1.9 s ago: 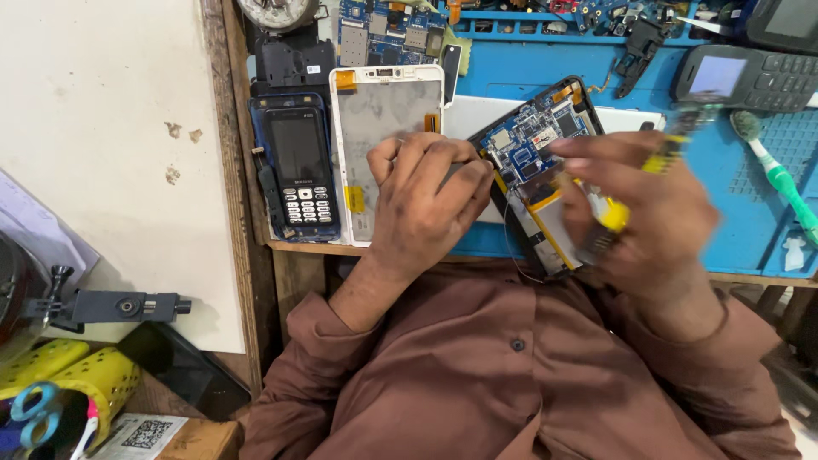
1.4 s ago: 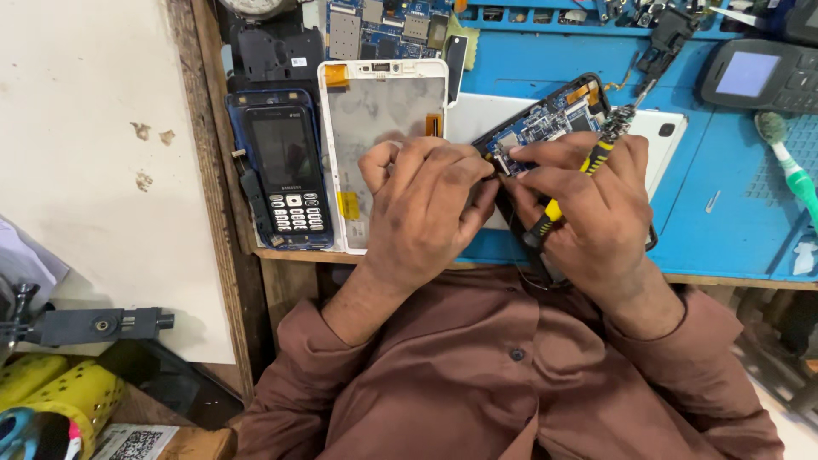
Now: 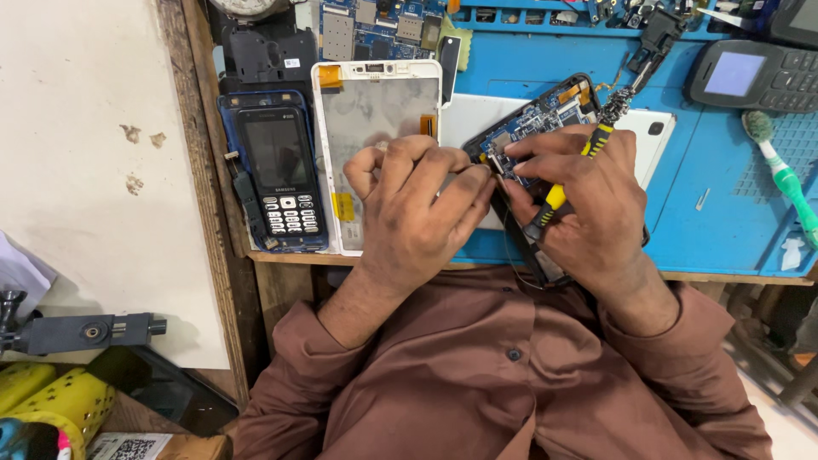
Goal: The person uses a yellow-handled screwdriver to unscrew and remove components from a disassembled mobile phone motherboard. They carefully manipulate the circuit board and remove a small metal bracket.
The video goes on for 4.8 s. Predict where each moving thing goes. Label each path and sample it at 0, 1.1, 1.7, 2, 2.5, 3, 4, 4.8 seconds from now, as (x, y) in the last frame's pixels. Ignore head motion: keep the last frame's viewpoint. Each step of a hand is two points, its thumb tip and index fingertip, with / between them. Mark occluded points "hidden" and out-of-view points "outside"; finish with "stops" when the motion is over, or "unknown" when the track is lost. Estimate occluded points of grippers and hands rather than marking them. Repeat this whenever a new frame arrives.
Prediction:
yellow and black screwdriver: (582, 162) (587, 167) (593, 168) (593, 168) (591, 168) (590, 167) (563, 188) (569, 187)
right hand: (506, 181)/(529, 166) (526, 175)/(537, 169) (539, 174)/(541, 168) (538, 173)/(543, 170) (536, 176)/(541, 171) (537, 175)/(540, 173) (530, 206)/(529, 209) (532, 202)/(532, 207)

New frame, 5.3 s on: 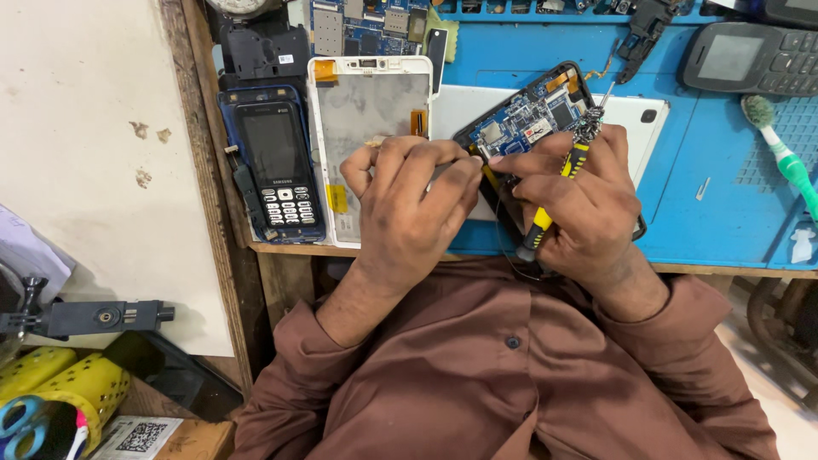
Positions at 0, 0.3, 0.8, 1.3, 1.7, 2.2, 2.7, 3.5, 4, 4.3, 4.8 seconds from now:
yellow and black screwdriver: (569, 172) (560, 177) (563, 176) (575, 171) (570, 173) (566, 172) (550, 190) (653, 156) (635, 137) stops
left hand: (474, 178)/(472, 164) (478, 171)/(469, 159) (478, 175)/(476, 160) (479, 174)/(472, 156) (481, 173)/(471, 152) (480, 176)/(477, 165) (481, 169)/(467, 152) (469, 170)/(477, 157) (471, 174)/(483, 154) (474, 176)/(488, 156) (482, 171)/(489, 160)
right hand: (528, 189)/(528, 193) (527, 193)/(523, 198) (526, 187)/(526, 196) (532, 186)/(534, 193) (529, 183)/(533, 194) (531, 189)/(530, 194) (513, 197)/(520, 200) (592, 150)/(592, 143) (583, 145)/(586, 135) (583, 149)/(588, 138) (594, 158)/(588, 139)

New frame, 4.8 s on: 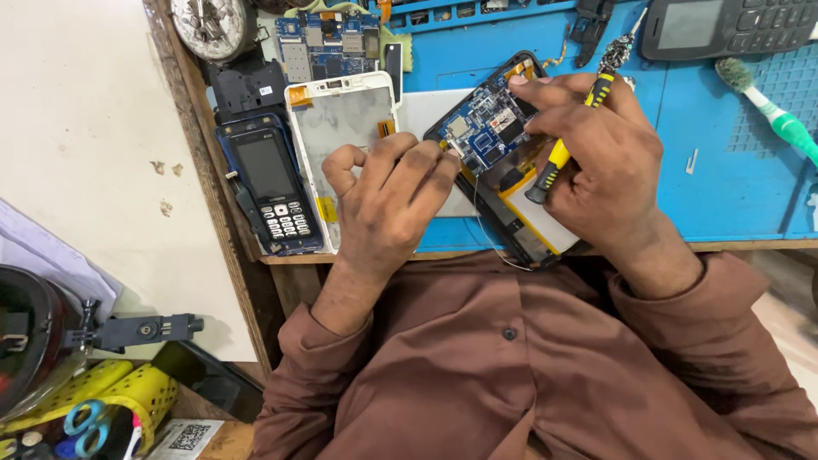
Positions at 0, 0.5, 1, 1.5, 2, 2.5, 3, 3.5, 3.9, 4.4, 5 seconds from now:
left hand: (445, 168)/(448, 156) (446, 162)/(449, 156) (433, 153)/(433, 146) (435, 169)/(444, 155) (434, 167)/(443, 155) (440, 172)/(443, 163) (435, 171)/(447, 159) (437, 171)/(453, 161) (442, 175)/(450, 174) (445, 184)/(450, 179) (459, 183)/(435, 155)
right hand: (556, 141)/(537, 123) (551, 140)/(540, 123) (543, 142)/(541, 129) (538, 138)/(541, 124) (538, 138)/(540, 124) (534, 134)/(539, 126) (536, 137)/(541, 125) (532, 140)/(541, 123) (538, 139)/(539, 125) (537, 140)/(537, 123) (547, 139)/(541, 127)

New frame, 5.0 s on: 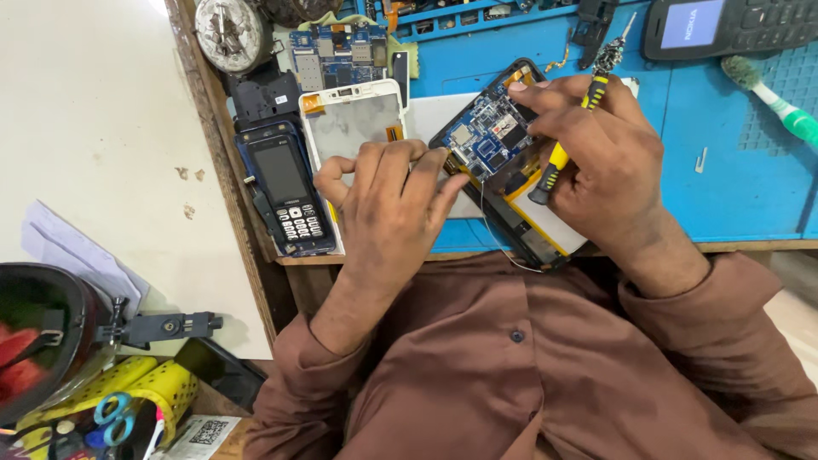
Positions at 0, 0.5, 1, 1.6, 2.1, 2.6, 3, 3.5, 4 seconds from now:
yellow and black screwdriver: (583, 115) (582, 115) (579, 115) (556, 130) (511, 134) (512, 129) (515, 126) stops
blue phone circuit board: (493, 128) (491, 128) (485, 129) (472, 124) (463, 120) stops
left hand: (461, 181)/(437, 153) (455, 175)/(435, 154) (454, 173)/(430, 155) (441, 172)/(417, 154) (431, 174)/(407, 152) stops
right hand: (547, 137)/(540, 124) (548, 136)/(538, 123) (539, 137)/(527, 125) (512, 139)/(499, 129) (446, 164)/(461, 147) (452, 158)/(460, 146) stops

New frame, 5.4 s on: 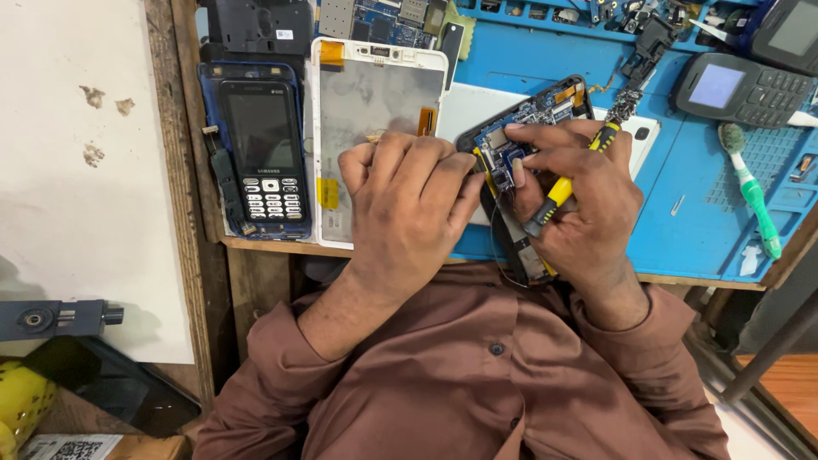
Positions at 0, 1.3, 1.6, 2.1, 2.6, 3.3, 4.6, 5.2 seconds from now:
yellow and black screwdriver: (588, 156) (480, 280) (464, 283) (558, 162) (613, 146) (601, 145) (584, 145) (583, 146)
blue phone circuit board: (530, 132) (456, 275) (446, 275) (516, 138) (545, 131) (534, 128) (525, 128) (527, 125)
left hand: (478, 181)/(466, 161) (436, 309)/(426, 297) (429, 311)/(417, 300) (465, 187)/(457, 169) (480, 177)/(473, 155) (477, 174)/(467, 151) stops
right hand: (517, 162)/(537, 160) (456, 305)/(454, 287) (443, 308)/(442, 289) (505, 177)/(515, 165) (541, 156)/(558, 145) (546, 152)/(548, 141) (535, 152)/(534, 147) (536, 154)/(533, 144)

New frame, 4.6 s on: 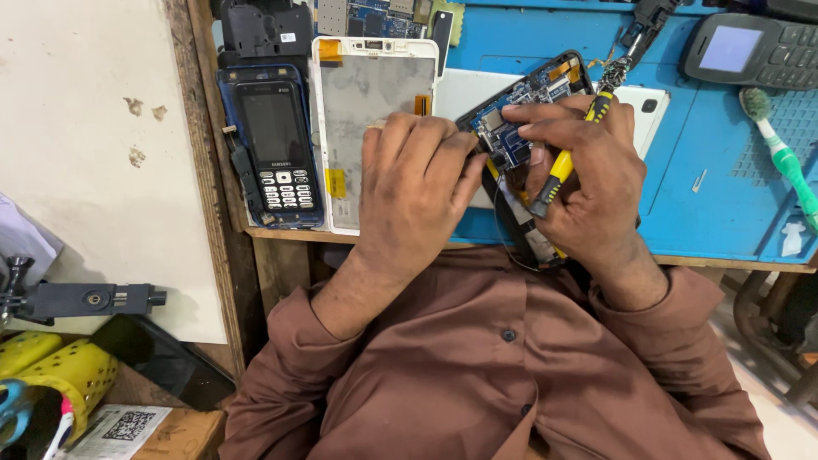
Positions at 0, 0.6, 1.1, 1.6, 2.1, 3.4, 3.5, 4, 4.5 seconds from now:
yellow and black screwdriver: (585, 128) (584, 129) (580, 136) (573, 144) (573, 146) (583, 141) stops
right hand: (537, 139)/(533, 133) (538, 140)/(531, 130) (539, 149)/(531, 138) (534, 175)/(530, 161) (536, 174)/(533, 166) (546, 168)/(545, 164) stops

